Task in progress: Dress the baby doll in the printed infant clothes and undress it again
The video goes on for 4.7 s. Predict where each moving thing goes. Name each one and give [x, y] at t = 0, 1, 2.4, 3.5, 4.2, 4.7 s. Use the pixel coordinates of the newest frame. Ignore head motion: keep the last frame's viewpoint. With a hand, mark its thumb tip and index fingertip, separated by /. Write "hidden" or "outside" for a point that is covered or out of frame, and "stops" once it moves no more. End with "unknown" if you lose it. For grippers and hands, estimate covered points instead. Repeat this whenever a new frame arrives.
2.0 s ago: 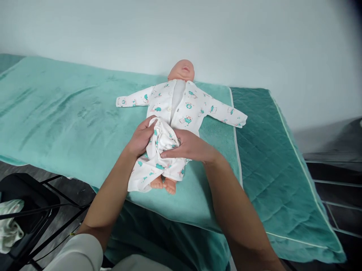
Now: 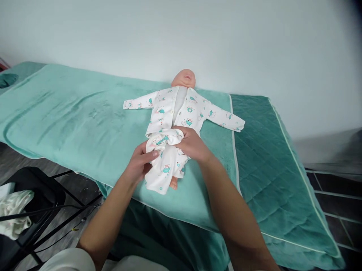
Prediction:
white printed baby pants: [165, 158] [166, 182] [165, 178] [161, 163] [160, 163] [161, 159]
left hand: [162, 152]/[164, 148] [155, 193]/[152, 186] [156, 170]/[150, 174] [150, 129]/[149, 135] [145, 146]/[144, 152] [150, 150]/[147, 156]
right hand: [165, 143]/[168, 140] [166, 157]/[169, 160] [164, 158]/[165, 156] [164, 150]/[161, 143] [158, 159]/[157, 143] [165, 150]/[166, 149]

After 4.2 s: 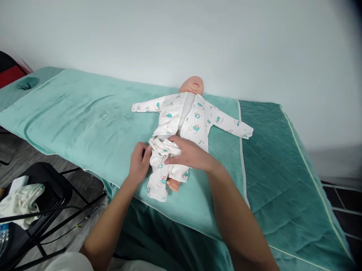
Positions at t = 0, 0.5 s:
right hand: [164, 161]/[164, 146] [171, 153]/[172, 152]

